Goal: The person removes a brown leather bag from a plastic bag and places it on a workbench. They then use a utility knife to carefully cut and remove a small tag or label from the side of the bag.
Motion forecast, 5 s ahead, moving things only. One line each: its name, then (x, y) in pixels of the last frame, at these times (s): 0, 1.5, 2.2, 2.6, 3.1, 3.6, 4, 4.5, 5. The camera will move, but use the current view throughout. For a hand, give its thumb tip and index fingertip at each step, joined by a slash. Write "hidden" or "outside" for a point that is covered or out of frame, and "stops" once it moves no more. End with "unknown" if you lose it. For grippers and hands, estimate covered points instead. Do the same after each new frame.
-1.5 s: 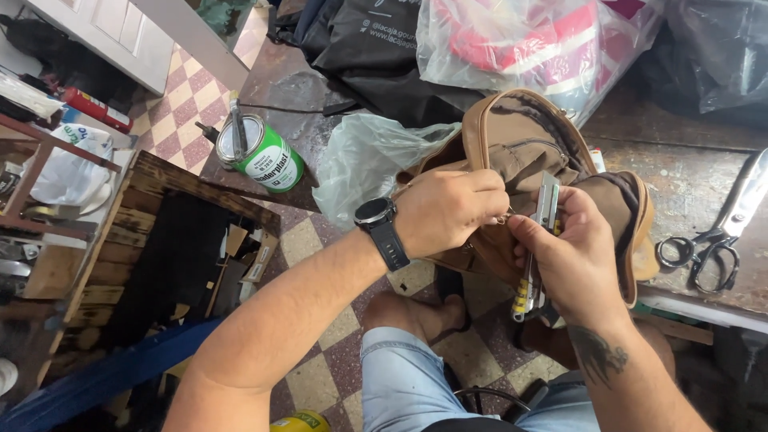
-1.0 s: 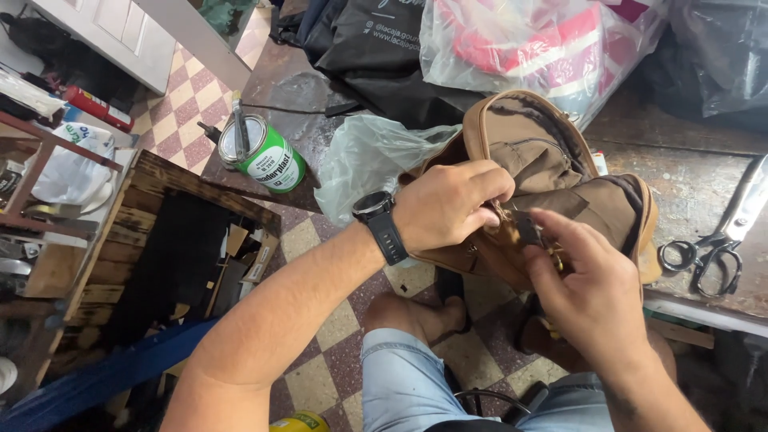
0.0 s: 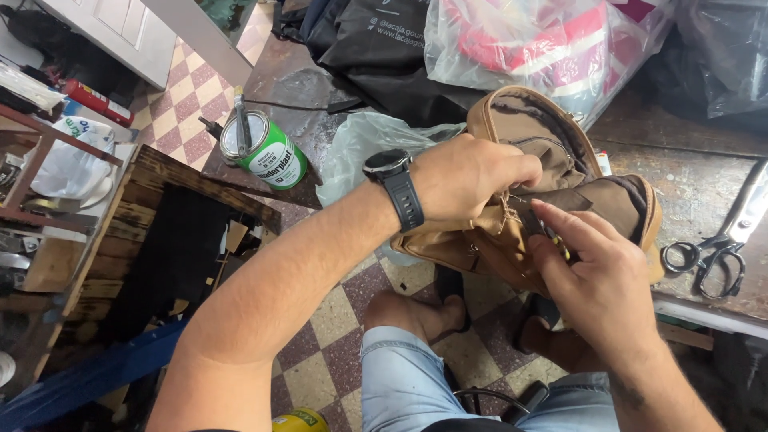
brown leather bag: (538, 190) (543, 195) (536, 196) (520, 195) (523, 194) (527, 205) (532, 216) stops
grey and yellow utility knife: (547, 238) (549, 242) (546, 228) (538, 233) (551, 232) (567, 274) (594, 274) (596, 266) (589, 265)
left hand: (497, 204)/(522, 187) (502, 192)/(538, 179) (492, 198)/(513, 176) (508, 226)/(506, 197) (501, 238)/(516, 194) (519, 249)/(552, 202) (546, 213)/(536, 215) (560, 216)/(549, 209) (555, 217)/(553, 210)
right hand: (540, 241)/(536, 204) (531, 239)/(528, 211) (523, 203)/(535, 180) (519, 203)/(529, 189) (531, 204)/(536, 197) (561, 241)/(563, 233) (584, 276)/(574, 243) (582, 256)/(576, 242) (571, 258)/(564, 243)

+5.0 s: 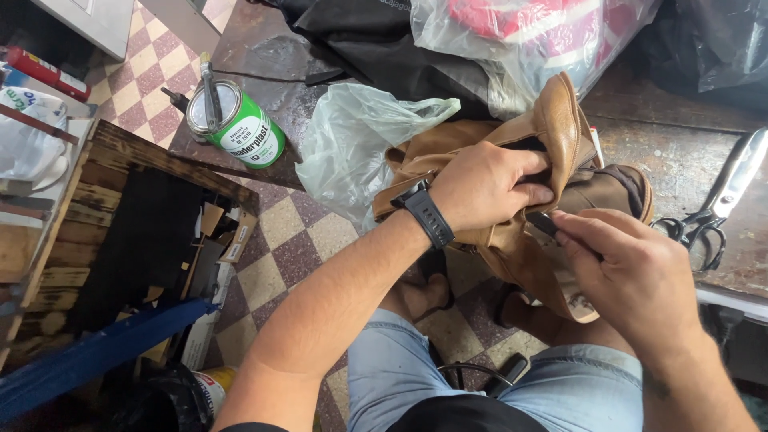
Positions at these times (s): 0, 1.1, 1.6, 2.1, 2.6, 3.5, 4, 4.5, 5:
brown leather bag: (528, 194) (525, 194) (525, 190) (515, 196) (534, 182) (515, 189) (515, 191) (511, 187) (511, 185)
grey and yellow utility knife: (582, 244) (600, 257) (572, 229) (572, 156) (641, 254) (578, 277) (591, 240) (570, 222) (561, 219)
left hand: (548, 194)/(545, 187) (542, 171)/(541, 171) (509, 234)/(533, 187) (504, 239)/(522, 240) (490, 195)/(507, 191) (479, 251)/(452, 231) (484, 238)/(469, 199) (469, 219)/(473, 216) (468, 217)/(472, 214)
right hand: (564, 237)/(557, 222) (591, 206)/(572, 195) (545, 188)/(551, 185) (518, 112)/(534, 126) (645, 199)/(642, 196) (543, 240)/(557, 208) (573, 261)/(538, 219) (556, 232)/(522, 217) (557, 233)/(515, 216)

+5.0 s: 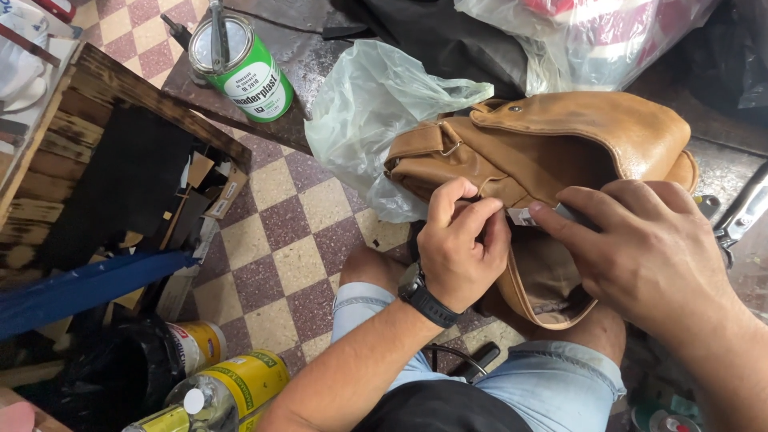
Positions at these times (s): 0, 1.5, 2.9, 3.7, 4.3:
grey and yellow utility knife: (590, 223) (578, 228) (583, 232) (575, 256) (577, 257)
left hand: (492, 207)/(498, 204) (487, 212)/(490, 213) (476, 213)/(484, 217) (490, 209)/(481, 216) (488, 197)/(491, 202)
right hand: (582, 236)/(542, 213) (556, 248)/(528, 219) (562, 247)/(528, 221) (549, 230)/(531, 223) (544, 240)/(531, 225)

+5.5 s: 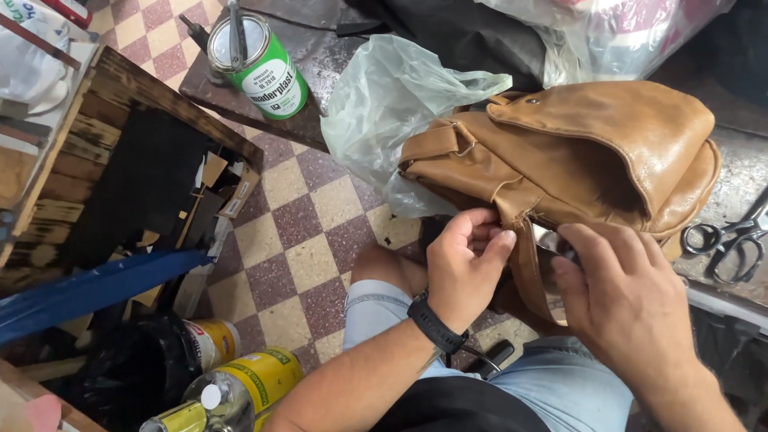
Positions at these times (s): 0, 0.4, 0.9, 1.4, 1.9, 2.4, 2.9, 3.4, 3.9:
grey and yellow utility knife: (600, 258) (590, 247) (589, 245) (586, 246) (578, 249) (567, 257) (558, 258) (562, 254) (570, 255)
left hand: (507, 235)/(499, 217) (506, 230)/(499, 208) (505, 228)/(498, 207) (504, 229)/(501, 207) (500, 226)/(506, 208) (503, 222)/(502, 208) (497, 203)/(500, 208) stops
right hand: (562, 258)/(571, 227) (544, 244)/(545, 220) (542, 242)/(542, 220) (535, 239)/(539, 219) (541, 235)/(544, 215) (541, 245)/(536, 222) (523, 241)/(532, 221) (524, 240)/(533, 218) (531, 237)/(541, 218)

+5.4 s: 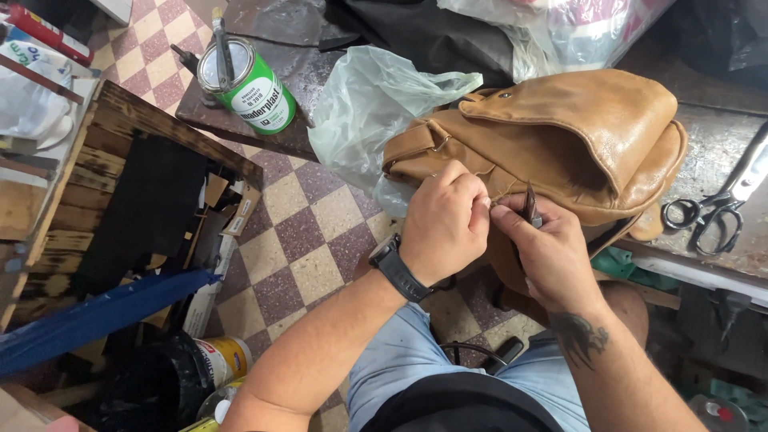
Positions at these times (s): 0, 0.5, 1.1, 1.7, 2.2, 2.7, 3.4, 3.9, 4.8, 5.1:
grey and yellow utility knife: (530, 234) (531, 232) (537, 242) (570, 233) (565, 232) (561, 230) (566, 242) (533, 236) (528, 234) (543, 247)
left hand: (482, 202)/(476, 205) (481, 198)/(478, 202) (476, 189)/(470, 198) (485, 222)/(476, 215) (480, 218)/(474, 211) (474, 220)/(468, 212) (471, 217)/(462, 206) (481, 217)/(484, 192) (481, 202)/(484, 204) (479, 197)/(484, 207)
right hand: (490, 206)/(492, 203) (499, 204)/(500, 200) (529, 254)/(538, 220) (538, 237)/(522, 217) (543, 241)/(517, 214) (539, 228)/(521, 212) (544, 239)/(544, 215) (494, 221)/(490, 208) (496, 216)/(492, 214) (537, 249)/(546, 225)

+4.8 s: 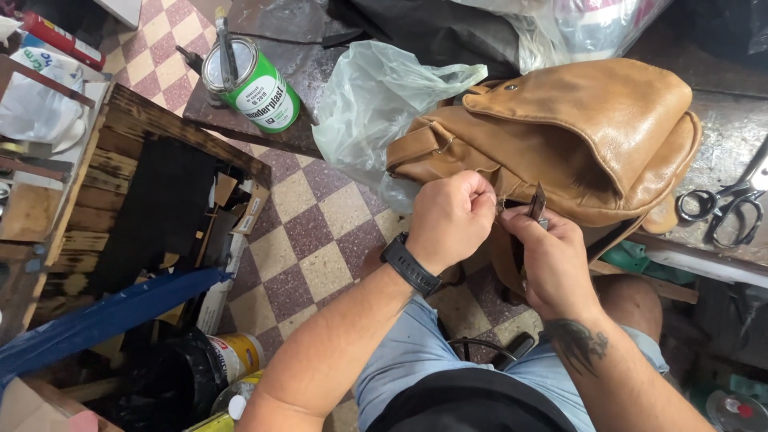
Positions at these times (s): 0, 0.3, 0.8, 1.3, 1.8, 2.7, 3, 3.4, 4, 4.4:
grey and yellow utility knife: (535, 230) (550, 243) (587, 232) (577, 234) (559, 229) (569, 252) (541, 238) (535, 242) (535, 236) (538, 226)
left hand: (487, 198)/(490, 201) (485, 194)/(490, 204) (488, 195)/(489, 206) (482, 221)/(478, 221) (476, 216)/(471, 220) (481, 211)/(469, 218) (500, 225)/(487, 200) (500, 212)/(481, 203) (489, 191)/(488, 199) (498, 202)/(492, 204)
right hand: (502, 213)/(497, 211) (544, 245)/(553, 221) (544, 238)/(533, 216) (537, 237)/(526, 214) (521, 222)/(519, 207) (526, 246)/(537, 218) (497, 231)/(494, 220) (493, 234)/(490, 225) (501, 203)/(503, 207) (510, 201)/(511, 210)

